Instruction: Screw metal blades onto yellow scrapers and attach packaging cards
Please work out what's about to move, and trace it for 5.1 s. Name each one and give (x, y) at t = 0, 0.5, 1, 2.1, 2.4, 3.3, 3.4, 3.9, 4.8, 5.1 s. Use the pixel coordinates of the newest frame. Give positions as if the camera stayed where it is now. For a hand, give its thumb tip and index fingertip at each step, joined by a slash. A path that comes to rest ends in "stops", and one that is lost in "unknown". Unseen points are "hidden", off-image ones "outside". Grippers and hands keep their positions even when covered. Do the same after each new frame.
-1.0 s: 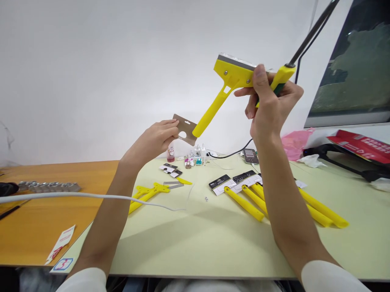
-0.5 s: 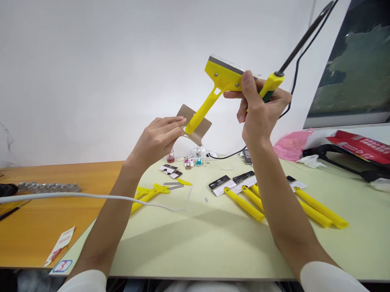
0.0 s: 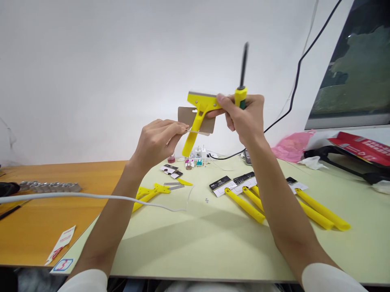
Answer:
yellow and green screwdriver: (241, 92) (208, 118) (209, 118) (207, 119) (203, 125) (195, 139) (196, 135) (213, 118) (218, 125) (219, 124)
yellow scraper with blade: (199, 115) (192, 150) (184, 149) (173, 150) (180, 161) (182, 166) (185, 164) (197, 147) (204, 153) (205, 156)
black and white packaging card: (196, 121) (189, 134) (181, 127) (172, 131) (176, 136) (180, 147) (185, 145) (201, 128) (211, 135) (212, 137)
left hand: (183, 131)/(186, 135) (183, 132)/(181, 132) (177, 123)/(171, 125) (171, 118)/(182, 118) (177, 119)/(193, 128) (184, 127)/(187, 135) (186, 130)/(191, 131) (184, 120)/(205, 131) (196, 128)/(209, 145) (210, 139)/(209, 147)
right hand: (214, 92)/(219, 111) (196, 128)/(204, 132) (195, 125)/(207, 132) (190, 140)/(192, 133) (191, 146)/(194, 138) (194, 149)/(199, 149) (196, 145)/(203, 144) (208, 128)/(221, 127) (209, 138)/(221, 130) (210, 137)/(219, 128)

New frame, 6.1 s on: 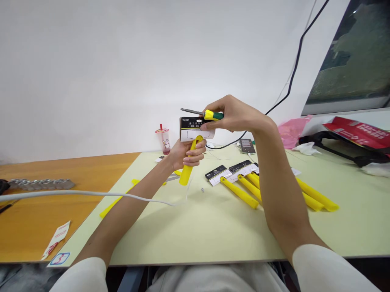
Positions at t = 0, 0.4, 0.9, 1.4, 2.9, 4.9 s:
yellow and green screwdriver: (207, 114) (214, 125) (241, 143) (247, 150) (216, 138) (232, 124)
yellow scraper with blade: (193, 154) (211, 163) (238, 181) (241, 187) (233, 205) (233, 205)
black and white packaging card: (196, 129) (210, 142) (235, 158) (238, 165) (228, 180) (228, 180)
yellow scraper body: (157, 183) (157, 183) (157, 183) (157, 183) (159, 163) (227, 130)
yellow clamp plate: (177, 173) (177, 173) (177, 173) (177, 173) (177, 173) (183, 160)
packaged yellow scraper: (233, 187) (233, 187) (232, 186) (255, 196) (249, 197) (249, 197)
left hand: (201, 139)/(194, 146) (207, 152)/(206, 160) (217, 179)/(207, 177) (233, 174)/(233, 172) (167, 159)/(171, 154) (180, 166)/(180, 165)
right hand: (198, 130)/(209, 126) (210, 142)/(225, 134) (237, 159)/(239, 154) (240, 163)/(243, 160) (205, 145)/(209, 146) (223, 136)/(231, 134)

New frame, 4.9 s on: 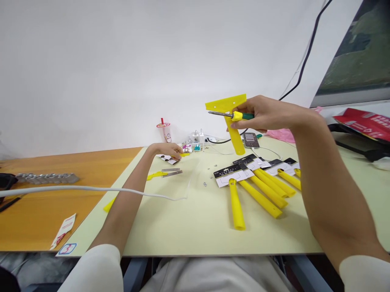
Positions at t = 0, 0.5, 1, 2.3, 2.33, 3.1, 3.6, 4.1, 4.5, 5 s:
yellow and green screwdriver: (236, 116) (240, 114) (235, 117) (219, 142) (219, 142) (211, 129) (204, 117) (207, 116) (218, 106) (213, 96)
yellow scraper body: (231, 122) (237, 121) (235, 125) (221, 151) (221, 150) (212, 143) (206, 143) (207, 143) (215, 133) (214, 123)
yellow clamp plate: (184, 154) (183, 161) hidden (188, 126) (188, 126) (181, 117) (183, 118) (184, 119) (183, 122) (180, 118)
metal blade: (172, 174) (172, 174) hidden (191, 150) (191, 149) (187, 139) (188, 139) (181, 142) (192, 127) (191, 117)
left hand: (181, 161)/(182, 160) (179, 176)/(180, 170) unknown
right hand: (227, 129)/(235, 127) (231, 127)/(241, 123) (228, 130)/(239, 124) (218, 151)/(229, 153) (218, 151)/(229, 153) (202, 141)/(224, 136) (188, 139)/(206, 131) (185, 135)/(208, 129) (194, 128)/(221, 122) (193, 120)/(217, 113)

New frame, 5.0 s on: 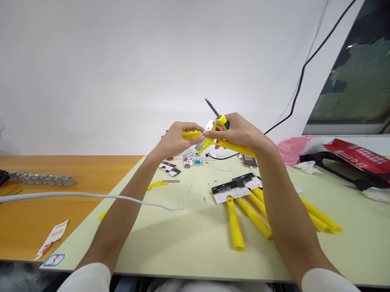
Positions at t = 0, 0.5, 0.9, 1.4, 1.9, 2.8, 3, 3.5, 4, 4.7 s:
yellow and green screwdriver: (221, 119) (228, 119) (230, 117) (227, 121) (221, 123) (220, 124) (221, 123) (219, 126) (211, 138) (210, 140)
yellow scraper body: (224, 144) (229, 142) (231, 141) (229, 143) (226, 146) (225, 147) (225, 146) (224, 149) (222, 156) (221, 157)
yellow clamp plate: (191, 135) (194, 135) (194, 128) (189, 123) (203, 139) (202, 135) (202, 135) (201, 140) (203, 154) (204, 154)
metal blade: (204, 136) (210, 135) (212, 134) (211, 135) (209, 132) (207, 141) (207, 141) (205, 143) hidden hidden
left hand: (206, 138)/(207, 137) (208, 141)/(202, 138) (201, 134)/(193, 134) (195, 120)/(189, 127) (212, 135)/(203, 139) (210, 133)/(203, 128) (210, 133)/(205, 129) (211, 138)/(203, 134) (214, 152)/(203, 147) (211, 152)/(209, 148)
right hand: (202, 137)/(224, 133) (208, 138)/(231, 131) (210, 135)/(234, 129) (208, 137)/(229, 134) (205, 140)/(226, 136) (204, 143)/(224, 137) (205, 142)/(223, 136) (206, 145)/(219, 140) (202, 156)/(214, 152) (202, 157)/(211, 155)

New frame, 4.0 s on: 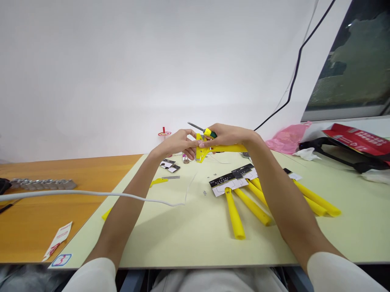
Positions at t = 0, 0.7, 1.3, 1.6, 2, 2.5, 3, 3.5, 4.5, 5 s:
yellow and green screwdriver: (207, 131) (205, 134) (207, 130) (207, 129) (210, 120) (213, 115) (215, 114) (216, 112) (222, 107) (221, 108)
yellow scraper body: (219, 148) (218, 150) (218, 149) (218, 148) (215, 143) (213, 139) (213, 138) (212, 136) (211, 130) (211, 130)
yellow clamp plate: (200, 148) (200, 148) (200, 147) (200, 145) (198, 134) (196, 130) (195, 129) (195, 127) (198, 119) (197, 119)
metal blade: hidden hidden (193, 151) (194, 150) (193, 143) (193, 134) (193, 124) (192, 122) (196, 114) (196, 114)
left hand: (210, 145)/(200, 141) (207, 145)/(205, 141) (205, 149)/(204, 134) (205, 148)/(204, 132) (205, 137)/(202, 127) (202, 133)/(199, 124) (200, 133)/(191, 128) (200, 130)/(192, 125) (197, 120)/(196, 121) (197, 119)/(196, 122)
right hand: (198, 150)/(210, 145) (199, 151)/(208, 149) (199, 150)/(211, 145) (199, 149)/(209, 144) (201, 141)/(207, 134) (199, 138)/(212, 127) (199, 136)/(215, 124) (199, 133)/(218, 123) (200, 124)/(221, 118) (199, 127)/(221, 119)

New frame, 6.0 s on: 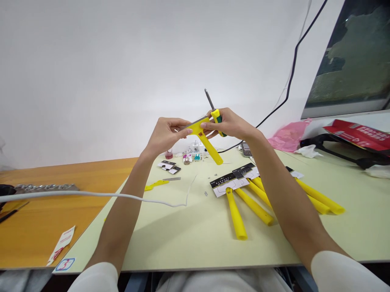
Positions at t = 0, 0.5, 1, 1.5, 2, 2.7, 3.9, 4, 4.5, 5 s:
yellow and green screwdriver: (215, 114) (224, 107) (246, 95) (249, 88) (221, 98) (225, 113) (218, 123) (218, 125) (218, 128) (215, 121)
yellow scraper with blade: (235, 208) (235, 208) (235, 208) (262, 206) (256, 196) stops
black and white packaging card: (227, 184) (227, 184) (227, 184) (245, 180) (241, 189) stops
yellow scraper body: (204, 140) (211, 134) (226, 123) (232, 119) (203, 125) (220, 142) (221, 147) (221, 148) (222, 149) (215, 144)
yellow clamp plate: (197, 126) (203, 122) (219, 110) (223, 106) (196, 112) (207, 134) (208, 139) (209, 141) (210, 142) (205, 134)
metal blade: (197, 121) (202, 117) (218, 104) (222, 101) (195, 106) (204, 130) (206, 136) (207, 138) (207, 140) (204, 130)
packaged yellow scraper: (248, 200) (248, 200) (248, 200) (265, 198) hidden hidden hidden hidden hidden hidden
packaged yellow scraper: (258, 191) (258, 191) (258, 191) (267, 193) hidden hidden hidden hidden hidden hidden
packaged yellow scraper: (259, 182) (259, 182) (259, 182) (271, 187) hidden hidden hidden hidden hidden hidden
small metal screw: hidden hidden hidden hidden (206, 193) (206, 193) (205, 189) (205, 188) (195, 160) (198, 139)
left hand: (196, 130)/(195, 127) (200, 138)/(199, 133) (215, 194)/(213, 180) (248, 202)/(237, 184) (228, 185)/(223, 174) (201, 198)/(203, 190) (204, 193)/(205, 190) (204, 193)/(204, 190) (197, 163)/(193, 163) (203, 139)/(196, 141)
right hand: (199, 126)/(205, 125) (207, 124)/(213, 121) (224, 114)/(231, 108) (228, 107)/(231, 106) (199, 114)/(209, 112) (211, 134)/(217, 131) (211, 141)/(214, 138) (212, 142)/(215, 140) (214, 145)/(218, 141) (207, 134)/(208, 134)

